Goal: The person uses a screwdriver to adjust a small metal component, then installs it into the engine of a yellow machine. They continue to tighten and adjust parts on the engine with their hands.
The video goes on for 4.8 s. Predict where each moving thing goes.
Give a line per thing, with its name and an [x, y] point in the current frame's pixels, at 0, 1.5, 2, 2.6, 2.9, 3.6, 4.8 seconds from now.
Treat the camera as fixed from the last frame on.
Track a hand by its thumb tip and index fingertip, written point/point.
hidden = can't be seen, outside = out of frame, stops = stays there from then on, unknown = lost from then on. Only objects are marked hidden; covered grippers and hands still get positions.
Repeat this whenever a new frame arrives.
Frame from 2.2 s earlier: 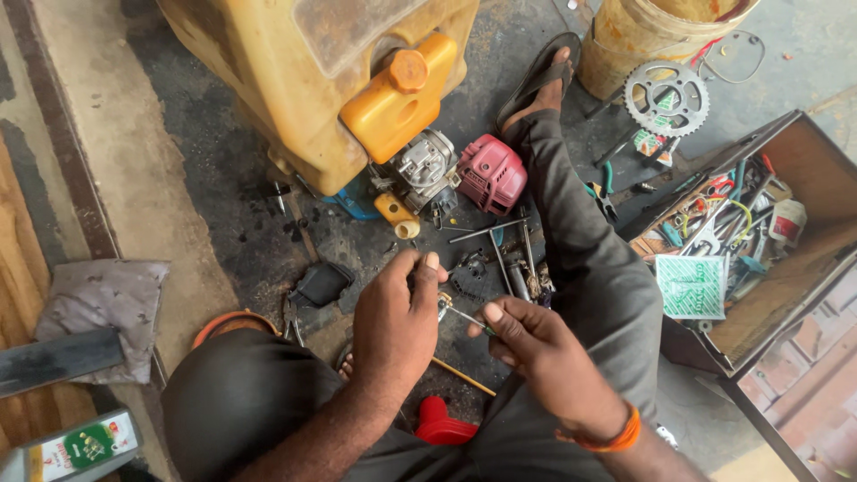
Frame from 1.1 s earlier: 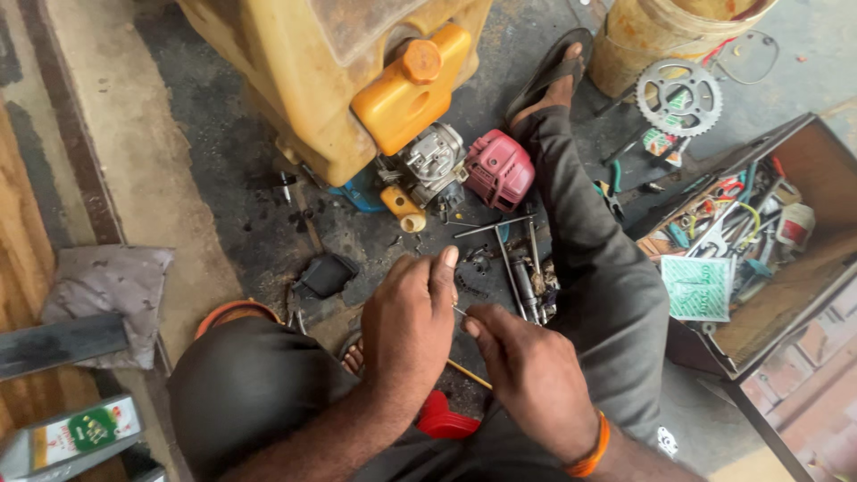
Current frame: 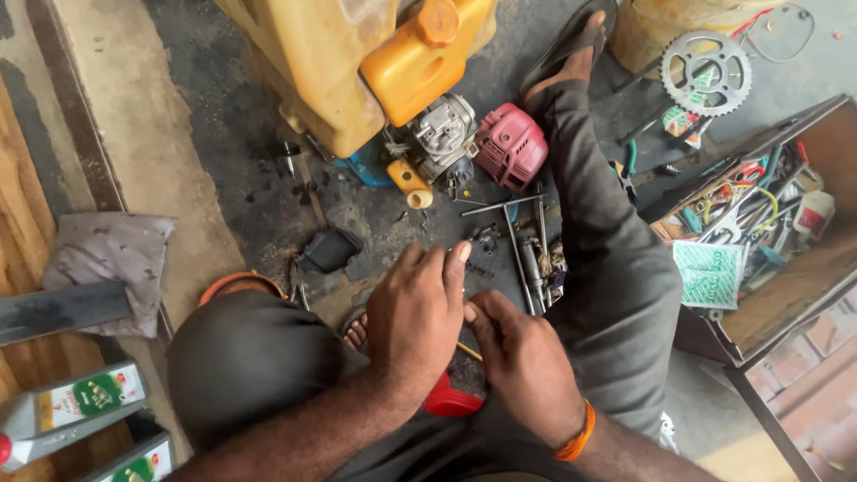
left hand: [461, 254]/[445, 274] [457, 220]/[465, 247] [463, 226]/[456, 241] [465, 244]/[448, 263] [467, 247]/[451, 264] [447, 210]/[459, 246] [461, 230]/[452, 255]
right hand: [465, 318]/[469, 316] [495, 305]/[491, 284] [498, 307]/[488, 276] [476, 302]/[473, 314] [487, 300]/[479, 323] [502, 311]/[502, 287] [471, 319]/[474, 313]

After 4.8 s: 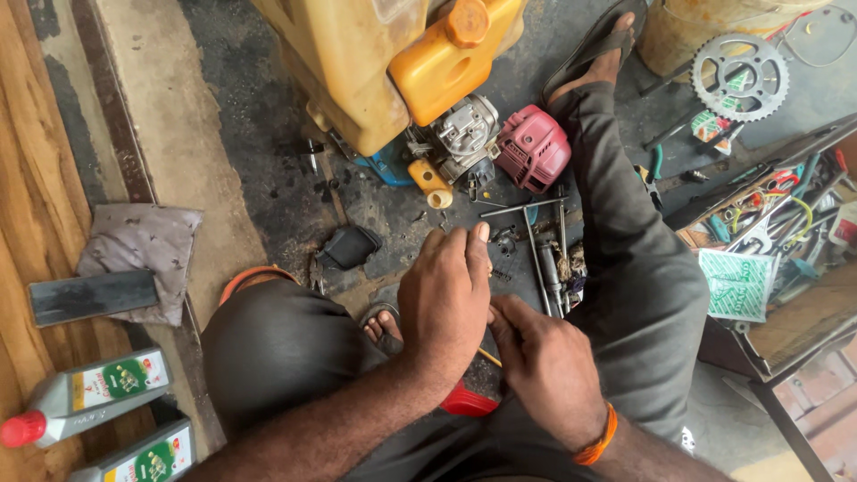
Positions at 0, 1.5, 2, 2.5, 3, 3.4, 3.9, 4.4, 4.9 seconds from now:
small metal carburetor: hidden [484, 269] [466, 254] [449, 239] [433, 226] [460, 245] [469, 265] [479, 285] [479, 285]
small thin metal pin: hidden hidden hidden hidden hidden hidden hidden [416, 215] [411, 143]
left hand: [481, 231]/[472, 255] [480, 221]/[483, 247] [480, 234]/[473, 251] [479, 240]/[474, 257] [439, 213]/[440, 198] [472, 243]/[446, 226] [438, 235]/[433, 239] [414, 219]/[410, 227] [416, 142]/[409, 150]
right hand: [489, 320]/[491, 315] [516, 319]/[510, 291] [491, 323]/[495, 310] [478, 308]/[471, 324] [482, 290]/[481, 288] [468, 245]/[467, 238] [458, 286]/[465, 274] [473, 249]/[474, 239] [547, 230]/[543, 228]

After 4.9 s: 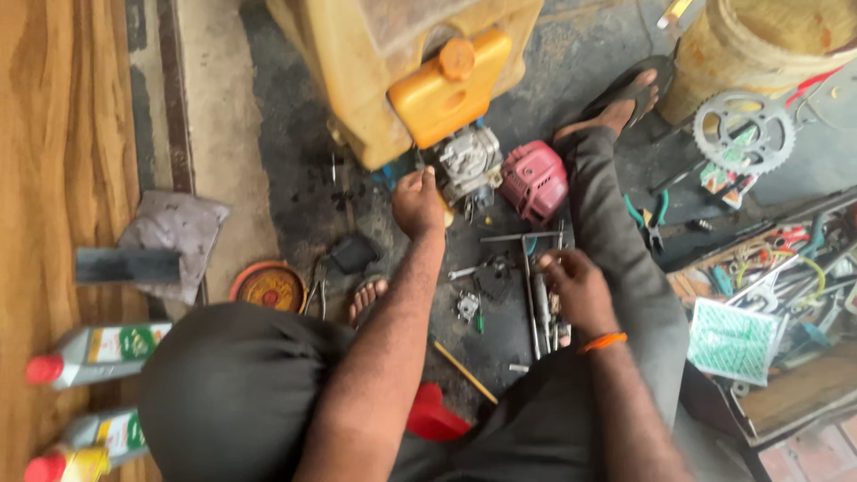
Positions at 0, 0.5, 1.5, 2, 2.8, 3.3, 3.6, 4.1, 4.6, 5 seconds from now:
left hand: [430, 165]/[424, 172] [451, 137]/[432, 132] [455, 154]/[439, 148] [456, 153]/[438, 144] [465, 152]/[451, 149] [468, 149]/[447, 143] [470, 145]/[454, 136] [480, 149]/[458, 136] [476, 141]/[460, 130] [471, 145]/[459, 137]
right hand: [545, 262]/[544, 260] [499, 289]/[506, 283] [504, 288]/[514, 285] [505, 290]/[515, 287] [507, 291]/[519, 287] [509, 293]/[521, 288] [517, 230]/[524, 218] [486, 190]/[489, 147] [483, 198]/[491, 152] [473, 209]/[484, 150]

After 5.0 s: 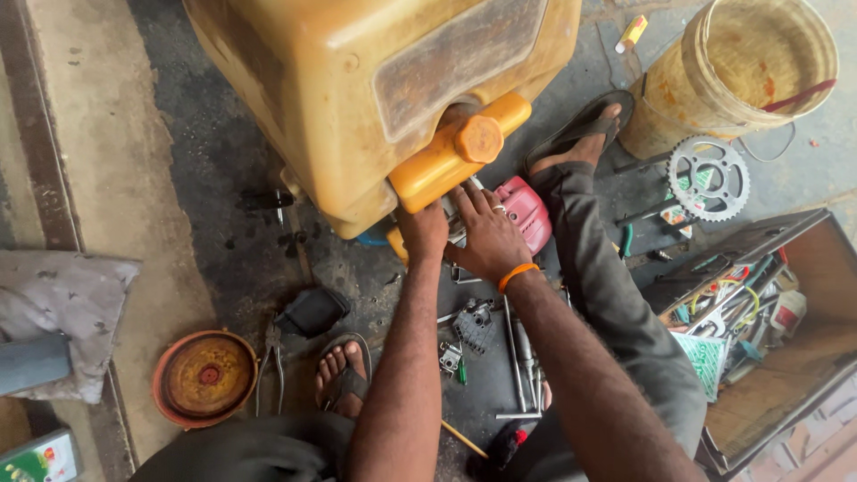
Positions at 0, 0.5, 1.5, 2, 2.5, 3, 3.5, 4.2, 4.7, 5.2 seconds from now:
left hand: [440, 176]/[424, 165] [454, 187]/[442, 168] [458, 196]/[435, 179] [454, 196]/[431, 182] [437, 203]/[432, 193] [435, 211]/[428, 183] [432, 201]/[425, 188] [428, 197]/[425, 199] stops
right hand: [446, 248]/[456, 184] [436, 261]/[447, 209] [511, 324]/[523, 296] [478, 340]/[486, 317] [470, 219]/[472, 195] [462, 214]/[468, 195] [461, 217]/[461, 201] [469, 217]/[466, 200] [454, 214]/[458, 196] [461, 217]/[464, 198]

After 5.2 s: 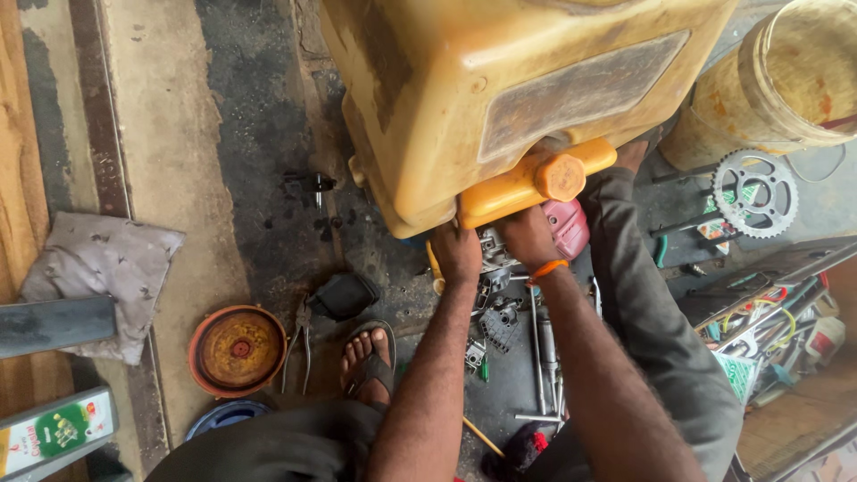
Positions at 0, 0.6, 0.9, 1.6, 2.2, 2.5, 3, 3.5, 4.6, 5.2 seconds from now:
teal-handled T-shaped driver: [534, 285] [534, 285] [534, 285] [534, 285] hidden hidden hidden [540, 291] [567, 239] [534, 239]
left hand: [462, 194]/[455, 193] [474, 197]/[467, 199] [491, 195]/[470, 182] [478, 203]/[464, 192] [468, 198]/[446, 183] [471, 205]/[453, 189] [467, 217]/[453, 209] [460, 210]/[450, 199] [502, 214]/[478, 185] [510, 227]/[477, 188]
right hand: [492, 215]/[496, 196] [509, 219]/[515, 203] [539, 301]/[538, 302] [532, 292]/[538, 292] [522, 295]/[530, 298] [526, 295]/[537, 295] [518, 286]/[540, 285] [521, 298]/[547, 290] [550, 238]/[560, 228] [517, 242]/[537, 229]

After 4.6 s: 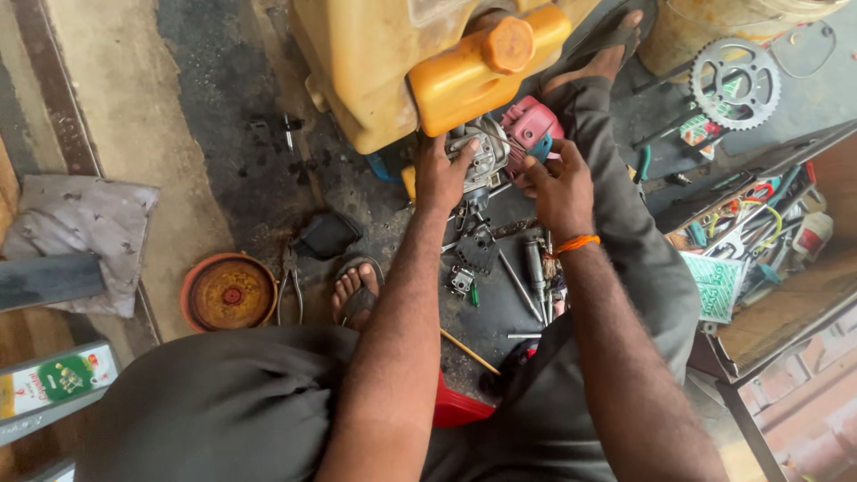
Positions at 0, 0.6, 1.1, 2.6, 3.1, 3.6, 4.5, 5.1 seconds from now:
teal-handled T-shaped driver: [541, 149] [505, 147] hidden [520, 257] stops
left hand: [480, 141]/[453, 114] [490, 154]/[452, 118] [502, 159]/[432, 126] [440, 139]/[433, 119] [446, 136]/[429, 125] [447, 129]/[429, 122] [445, 128]/[432, 119] [451, 135]/[434, 121]
right hand: [529, 158]/[539, 147] [493, 162]/[513, 147] [487, 161]/[512, 160] [478, 149]/[490, 138] [464, 143]/[477, 136] [473, 131]/[485, 122] [482, 130]/[488, 114] [476, 139]/[484, 120]

